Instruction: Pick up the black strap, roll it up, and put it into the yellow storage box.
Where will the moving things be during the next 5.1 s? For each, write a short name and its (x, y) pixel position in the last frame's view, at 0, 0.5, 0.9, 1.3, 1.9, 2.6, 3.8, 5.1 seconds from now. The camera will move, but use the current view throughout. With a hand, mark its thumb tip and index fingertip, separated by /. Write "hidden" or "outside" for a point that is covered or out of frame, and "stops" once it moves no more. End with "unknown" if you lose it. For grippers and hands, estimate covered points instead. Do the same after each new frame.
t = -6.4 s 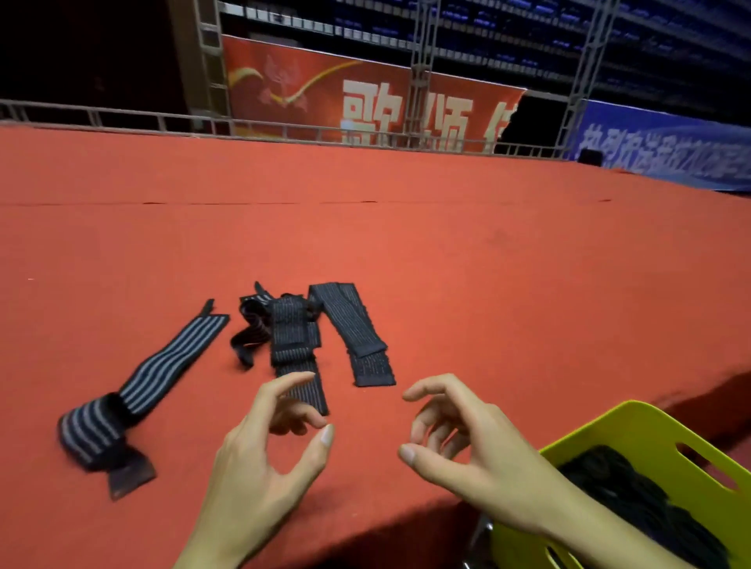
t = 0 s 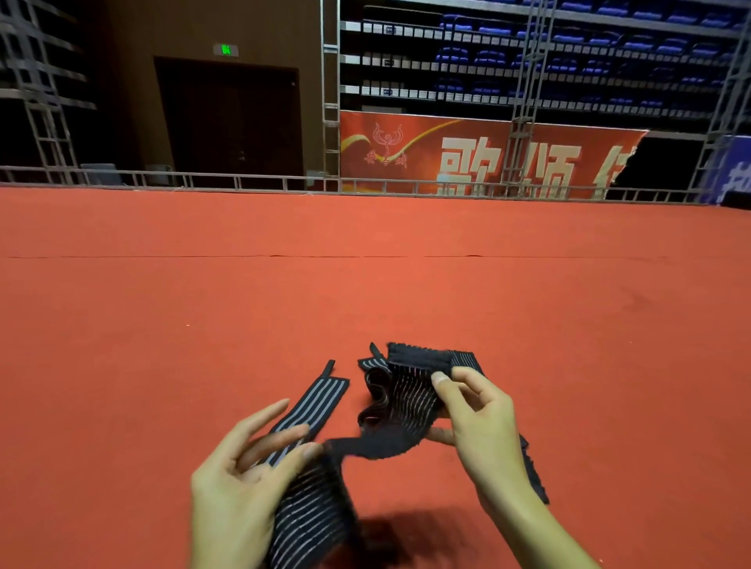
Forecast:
black pinstriped strap: (375, 441) (379, 441) (368, 455) (353, 474) (354, 477) (350, 489) hidden hidden
right hand: (440, 375)/(430, 381) (412, 401)/(390, 390) unknown

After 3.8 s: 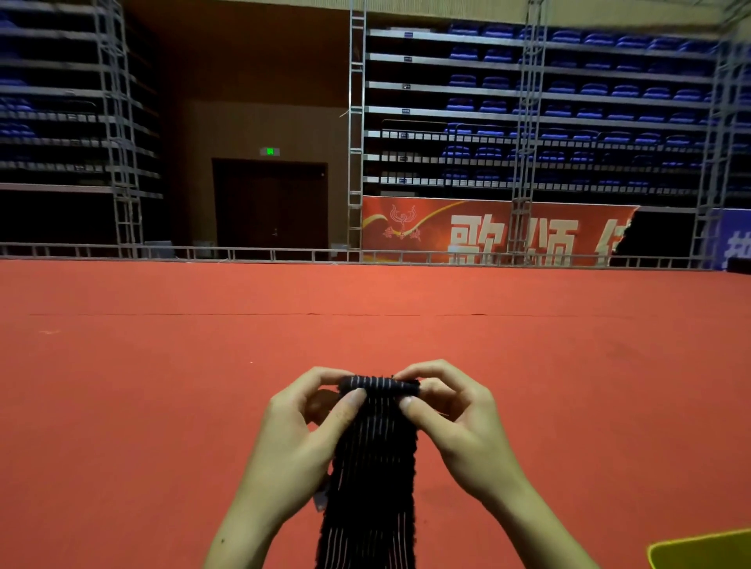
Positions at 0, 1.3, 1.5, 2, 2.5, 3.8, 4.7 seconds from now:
black pinstriped strap: (373, 440) outside outside outside outside outside outside
left hand: (360, 393)/(363, 385) (355, 523)/(367, 511) (351, 548)/(366, 531) (354, 564)/(366, 540) (356, 566)/(371, 542) outside/(375, 563) outside/(382, 540)
right hand: (402, 399)/(398, 384) (419, 531)/(417, 520) (427, 554)/(423, 516) (428, 562)/(433, 548) outside/(430, 529) (448, 563)/(460, 535) outside/(453, 524)

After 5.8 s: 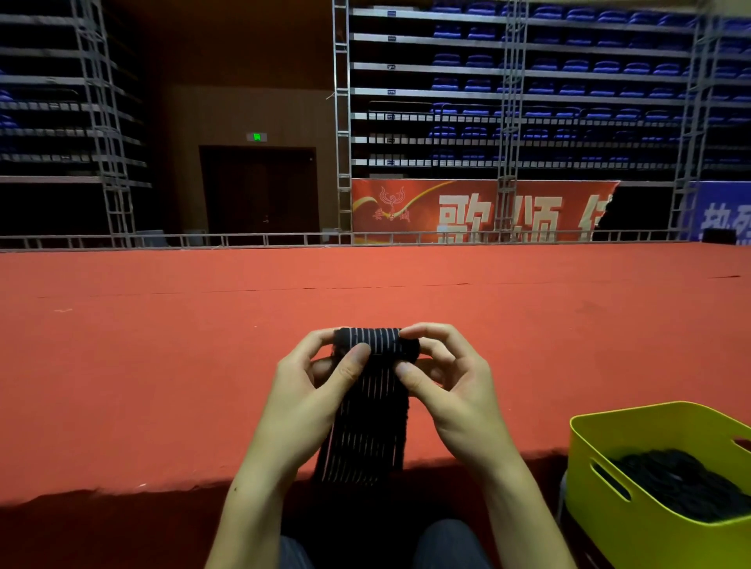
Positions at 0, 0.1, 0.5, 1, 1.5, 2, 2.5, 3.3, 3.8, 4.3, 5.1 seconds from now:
black pinstriped strap: (372, 389) (369, 390) (376, 379) (373, 387) (371, 387) (378, 378) (370, 372) (377, 363) (378, 365) (397, 368) (610, 355)
left hand: (363, 349)/(362, 336) (362, 350)/(359, 333) (373, 382)/(371, 362) (370, 362)/(370, 353) (360, 355)/(368, 348) (362, 351)/(364, 338) (354, 349)/(361, 329) (360, 364)/(356, 333) (367, 355)/(360, 343) (389, 370)/(381, 354) (593, 357)/(591, 343)
right hand: (400, 368)/(403, 340) (399, 368)/(404, 341) (413, 354)/(418, 327) (404, 367)/(415, 345) (414, 378)/(417, 366) (395, 368)/(407, 339) (397, 368)/(400, 333) (403, 368)/(411, 330) (392, 388)/(399, 356) (410, 382)/(420, 351) (629, 372)/(639, 338)

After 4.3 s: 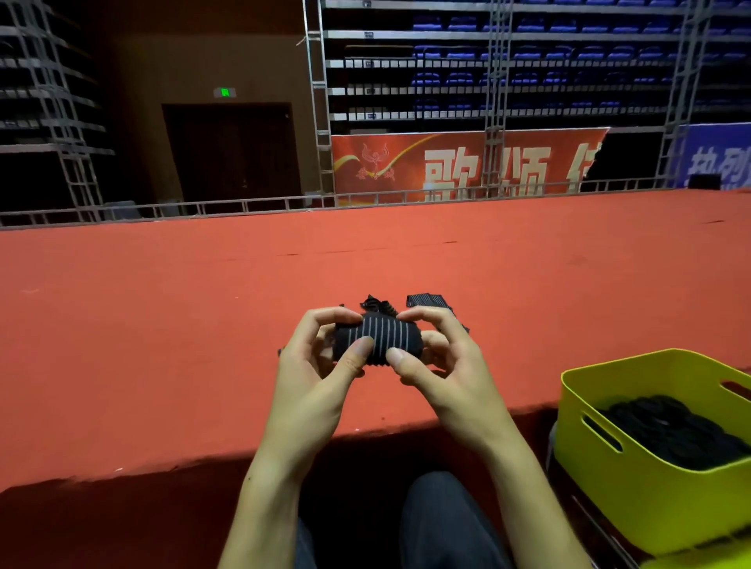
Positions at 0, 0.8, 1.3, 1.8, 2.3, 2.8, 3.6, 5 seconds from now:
black pinstriped strap: (377, 339) (609, 310) (685, 371) (714, 437) (730, 474) (716, 481) hidden hidden
black pinstriped strap with grey ends: (429, 303) (429, 303) (429, 303) (429, 303) (429, 303) (429, 303) (429, 303) (422, 320)
left hand: (368, 341)/(358, 324) (591, 313)/(588, 298) (647, 355)/(633, 338) (636, 366)/(622, 359) (636, 367)/(622, 362) (634, 371)/(619, 360) (482, 330)/(468, 308) (425, 334)/(409, 303)
right hand: (392, 353)/(402, 318) (629, 327)/(640, 290) (711, 395)/(708, 362) (733, 446)/(709, 415) outside/(729, 451) (739, 496)/(733, 459) (514, 333)/(510, 313) (424, 317)/(427, 300)

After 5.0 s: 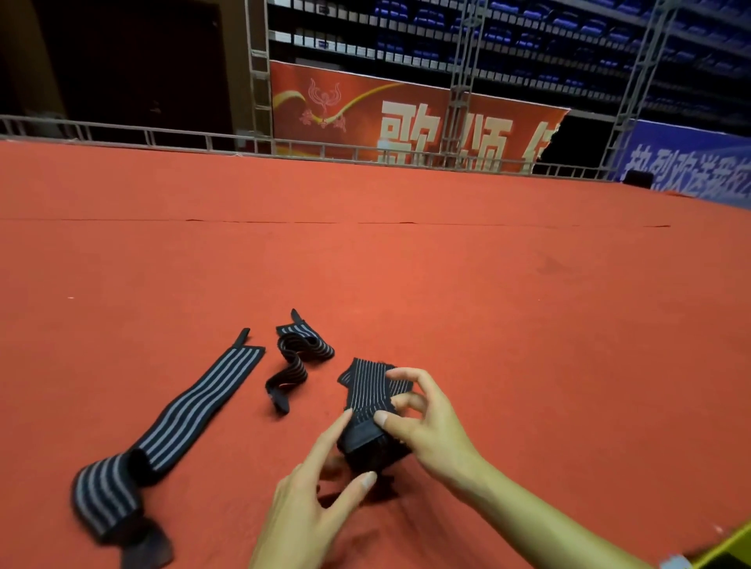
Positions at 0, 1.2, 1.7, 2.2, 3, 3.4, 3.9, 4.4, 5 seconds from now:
black pinstriped strap with grey ends: (373, 413) (258, 562) (130, 554) (232, 512) (237, 528) (247, 530) (248, 548) (234, 545) (219, 520)
left hand: (380, 481)/(352, 407) outside/(165, 449) (61, 525)/outside (207, 477)/(203, 388) (187, 484)/(123, 372) (227, 472)/(158, 384) outside/(186, 391) (198, 504)/(151, 413) (123, 483)/(86, 403)
right hand: (377, 418)/(385, 381) (320, 489)/(362, 403) (453, 325)/(489, 302) (260, 456)/(295, 382) (284, 452)/(326, 386) (278, 462)/(323, 395) (367, 371)/(360, 321) (235, 474)/(279, 372) (313, 425)/(318, 376)

